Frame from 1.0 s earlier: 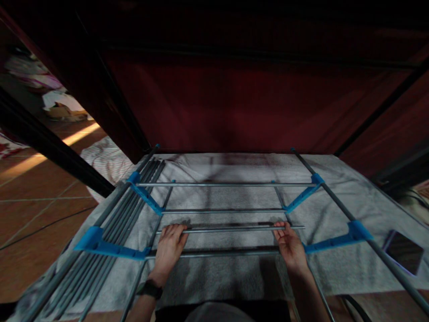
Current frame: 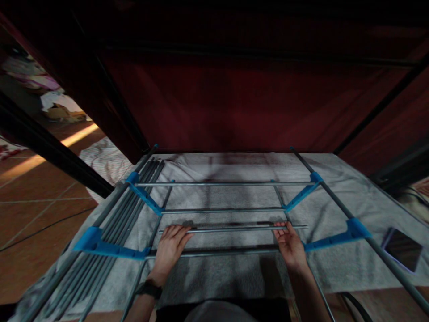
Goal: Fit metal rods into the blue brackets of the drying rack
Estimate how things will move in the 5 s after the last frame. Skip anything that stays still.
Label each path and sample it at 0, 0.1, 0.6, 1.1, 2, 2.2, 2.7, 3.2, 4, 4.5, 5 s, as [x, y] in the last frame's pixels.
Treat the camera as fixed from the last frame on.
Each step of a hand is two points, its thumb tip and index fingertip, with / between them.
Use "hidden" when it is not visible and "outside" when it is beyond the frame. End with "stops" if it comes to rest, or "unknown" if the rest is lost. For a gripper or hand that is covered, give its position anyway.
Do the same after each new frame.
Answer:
left hand: [191, 236]/[192, 231] [191, 236]/[192, 230] [192, 237]/[192, 232] [190, 236]/[189, 234] [188, 236]/[188, 232] [188, 236]/[189, 233] [190, 236]/[195, 229] [203, 235]/[208, 229] [202, 236]/[208, 230] [188, 234]/[191, 227] [172, 231]/[174, 225]
right hand: [287, 223]/[286, 224] [289, 224]/[287, 224] [277, 225]/[278, 221] [270, 228]/[272, 223] [275, 224]/[277, 225] [276, 224]/[278, 226] [275, 224]/[276, 225] [274, 227]/[274, 224] [276, 223]/[275, 221] stops

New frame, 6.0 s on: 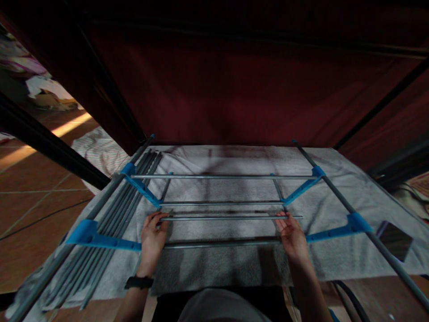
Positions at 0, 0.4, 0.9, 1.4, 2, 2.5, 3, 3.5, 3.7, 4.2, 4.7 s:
grey metal rod: [227, 218] [226, 218] [228, 218] [222, 218] [229, 219] [230, 219] [232, 220] [228, 221] [226, 220] [222, 219] [206, 218]
left hand: [166, 220]/[168, 216] [160, 218]/[157, 212] [152, 216]/[161, 211] [181, 216]/[182, 213] [193, 221]/[190, 219] [185, 218]/[187, 216] [167, 222]/[161, 216] [155, 222]/[155, 216] [150, 218]/[152, 213] [132, 215]/[138, 205] [121, 219]/[123, 201]
right hand: [289, 217]/[289, 217] [289, 216]/[289, 217] [286, 217]/[284, 216] [275, 220]/[276, 216] [269, 220]/[270, 219] [271, 218]/[272, 220] [277, 218]/[277, 214] [293, 218]/[302, 213] [290, 218]/[298, 214] [285, 220]/[291, 216] [272, 218]/[276, 215]

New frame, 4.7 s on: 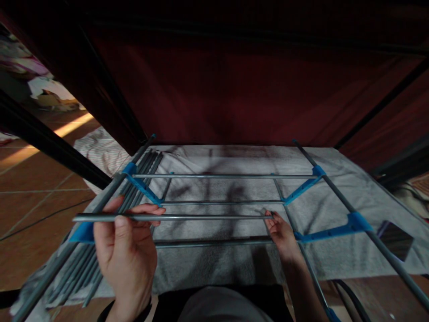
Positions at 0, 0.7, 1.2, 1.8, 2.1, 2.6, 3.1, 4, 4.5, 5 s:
grey metal rod: [206, 217] [198, 215] [193, 212] [189, 198] [198, 192] [216, 203] [205, 211] [209, 216] [217, 218] [231, 218]
left hand: [123, 218]/[125, 200] [179, 214]/[179, 201] [198, 211]/[197, 198] [198, 200]/[198, 186] [207, 199]/[208, 188] [219, 209]/[226, 196] [208, 215]/[219, 205] [207, 222]/[221, 214] [202, 222]/[212, 214] [176, 220]/[183, 212]
right hand: [272, 218]/[276, 214] [264, 215]/[263, 213] [246, 216]/[243, 219] [238, 226]/[233, 219] [239, 226]/[234, 219] [247, 220]/[244, 214] [252, 219]/[251, 211] [265, 217]/[264, 213] [273, 214]/[271, 214] [284, 215]/[283, 214]

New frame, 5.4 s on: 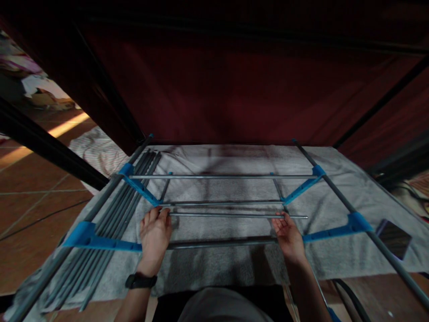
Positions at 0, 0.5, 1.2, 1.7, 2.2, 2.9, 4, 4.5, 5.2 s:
grey metal rod: [231, 216] [229, 217] [228, 219] [224, 221] stops
left hand: [169, 218]/[169, 211] [164, 222]/[169, 214] [162, 216]/[161, 213] [152, 215]/[155, 215] [154, 215]/[152, 214] [147, 217]/[147, 215] [151, 214]/[150, 216] stops
right hand: [285, 215]/[284, 215] [283, 215]/[284, 215] [286, 216]/[286, 215] [289, 218]/[296, 215] stops

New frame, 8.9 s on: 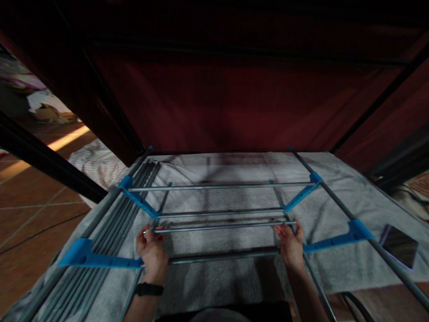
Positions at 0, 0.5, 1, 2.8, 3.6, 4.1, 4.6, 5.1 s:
grey metal rod: [222, 227] [222, 227] [222, 227] [209, 224] [219, 220] [221, 222] [211, 223] [208, 215]
left hand: [150, 229]/[149, 226] [150, 228]/[149, 228] [150, 228]/[149, 226] [202, 222]/[201, 218] [217, 218]/[219, 216] [226, 221]/[228, 217] [228, 223]/[226, 213] [220, 219]/[219, 207]
right hand: [284, 225]/[295, 220] [285, 225]/[296, 220] [286, 224]/[295, 221] [269, 228]/[272, 218] [280, 231]/[284, 223] unknown

